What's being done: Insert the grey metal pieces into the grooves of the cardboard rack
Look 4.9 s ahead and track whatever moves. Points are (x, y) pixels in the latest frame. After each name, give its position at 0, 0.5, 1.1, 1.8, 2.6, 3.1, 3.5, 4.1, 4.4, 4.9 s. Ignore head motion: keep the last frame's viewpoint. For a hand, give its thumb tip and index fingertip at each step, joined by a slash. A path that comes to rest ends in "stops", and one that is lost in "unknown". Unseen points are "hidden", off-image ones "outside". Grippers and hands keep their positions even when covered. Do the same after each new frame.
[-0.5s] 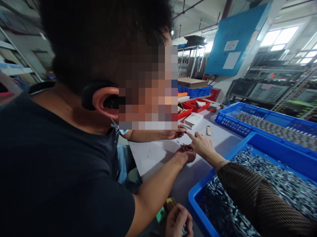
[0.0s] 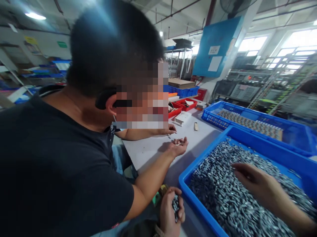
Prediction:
handful of grey metal pieces: (175, 205) outside hidden hidden hidden hidden hidden hidden hidden hidden
left hand: (176, 190)/(177, 196) outside unknown

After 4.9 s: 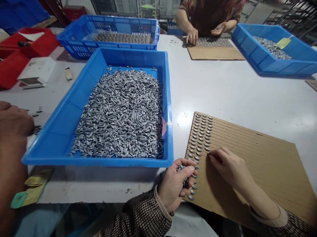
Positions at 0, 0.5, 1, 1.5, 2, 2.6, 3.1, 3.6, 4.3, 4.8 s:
handful of grey metal pieces: (183, 176) (183, 176) (183, 176) (183, 173) (185, 172) (184, 183) (187, 186) (187, 185) (187, 186) (188, 189)
grey oval metal piece: hidden (196, 168) (197, 168) (199, 168) (203, 170) (206, 156) stops
left hand: (194, 168)/(192, 166) (194, 168)/(192, 166) (195, 169)/(193, 166) (198, 168)/(193, 167) (204, 173)/(195, 171) (188, 170)/(192, 168) (195, 174)/(197, 170) (199, 176)/(196, 172) (199, 177)/(198, 173) (197, 176)/(199, 173)
right hand: (212, 155)/(212, 157) (210, 154)/(211, 156) (208, 153)/(209, 156) (205, 173)/(202, 167) (204, 177)/(201, 168) (211, 161)/(203, 158) (211, 161)/(204, 159) (210, 159)/(206, 158) stops

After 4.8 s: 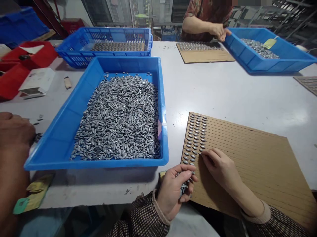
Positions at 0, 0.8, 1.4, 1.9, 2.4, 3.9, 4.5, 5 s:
handful of grey metal pieces: (184, 186) (184, 184) (184, 176) (187, 177) (187, 176) (189, 185) (187, 176) (188, 183)
grey oval metal piece: hidden hidden (201, 176) (206, 177) (205, 179) (203, 158) (203, 158) hidden
grey oval metal piece: hidden hidden hidden hidden hidden hidden (203, 180) (199, 161)
left hand: (192, 173)/(194, 170) (192, 171)/(193, 168) (201, 175)/(194, 174) (205, 177)/(197, 175) (203, 174)/(197, 175) (192, 169)/(197, 168) (203, 174)/(196, 176) (191, 171)/(191, 167)
right hand: (205, 156)/(202, 156) (199, 154)/(197, 156) (202, 181)/(199, 178) (208, 181)/(203, 180) (209, 181)/(206, 182) (201, 173)/(195, 173) (207, 185)/(201, 185) (207, 168)/(198, 165)

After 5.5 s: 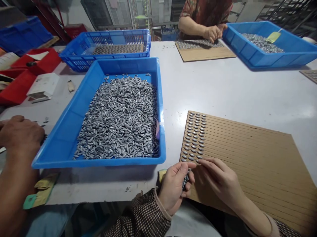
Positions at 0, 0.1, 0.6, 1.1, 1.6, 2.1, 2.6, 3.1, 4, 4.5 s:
handful of grey metal pieces: (185, 180) (186, 181) (183, 175) (188, 184) (183, 181) (183, 183) (180, 178) (177, 187) (177, 181) (179, 182)
grey oval metal piece: hidden hidden hidden hidden hidden hidden hidden hidden (192, 179) (196, 184)
left hand: (188, 164)/(193, 167) (189, 164)/(193, 165) (196, 169)/(191, 175) (192, 171)/(194, 173) (188, 164)/(188, 169) (186, 163)/(186, 172) (188, 164)/(186, 172) (182, 169)/(187, 172) (193, 179)/(186, 179) (197, 181)/(190, 179)
right hand: (205, 169)/(198, 164) (204, 171)/(196, 167) (202, 173)/(198, 176) (207, 177)/(201, 173) (204, 169)/(198, 168) (204, 171)/(196, 167) (202, 180)/(197, 174) (209, 180)/(202, 176) (204, 179)/(197, 173) (201, 186)/(196, 185)

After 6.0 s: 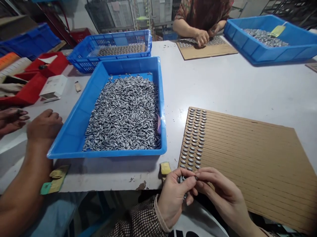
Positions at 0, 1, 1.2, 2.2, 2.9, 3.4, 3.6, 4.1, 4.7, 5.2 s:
handful of grey metal pieces: (182, 181) (172, 193) (173, 195) (180, 181) (173, 187) (173, 187) (176, 184) (180, 187) (170, 197) (171, 197)
grey oval metal piece: hidden hidden hidden hidden hidden (186, 174) (190, 179) (194, 183) (199, 183) (196, 181)
left hand: (196, 178)/(193, 178) (176, 169)/(176, 179) (180, 172)/(180, 181) (195, 175)/(190, 180) (178, 168)/(183, 166) (184, 174)/(186, 176) (189, 178)/(186, 185) (194, 182)/(195, 188) (173, 177)/(178, 175) (180, 178)/(182, 181)
right hand: (202, 185)/(196, 180) (203, 177)/(195, 174) (202, 177)/(195, 174) (201, 187)/(194, 180) (203, 183)/(197, 180) (203, 182)/(196, 180) (205, 187)/(199, 178) (204, 191)/(195, 180) (209, 191)/(201, 187) (203, 189)/(194, 185)

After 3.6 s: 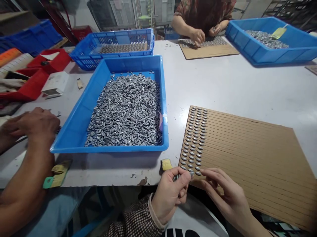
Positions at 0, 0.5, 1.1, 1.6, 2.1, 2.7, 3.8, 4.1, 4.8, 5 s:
handful of grey metal pieces: (177, 179) (181, 182) (171, 192) (172, 191) (181, 194) (179, 185) (170, 203) (174, 207) (174, 204) (179, 204)
grey oval metal piece: (191, 174) (195, 178) (200, 179) (196, 177) hidden hidden hidden hidden hidden hidden
grey oval metal piece: hidden hidden hidden hidden (188, 181) (193, 184) (201, 187) (196, 184) stops
left hand: (190, 173)/(187, 180) (195, 177)/(195, 183) (174, 172)/(179, 170) (182, 173)/(183, 177) (185, 175)/(189, 176) (192, 178)/(188, 184) (174, 187)/(180, 189) (179, 186)/(181, 186) (178, 187)/(183, 185) (183, 183)/(184, 183)
right hand: (205, 183)/(200, 173) (204, 186)/(196, 175) (209, 187)/(201, 182) (204, 185)/(195, 180) (199, 192)/(192, 184) (200, 190)/(193, 187) (207, 193)/(202, 190) (203, 191)/(196, 188) (203, 189)/(195, 185) (204, 190)/(195, 186)

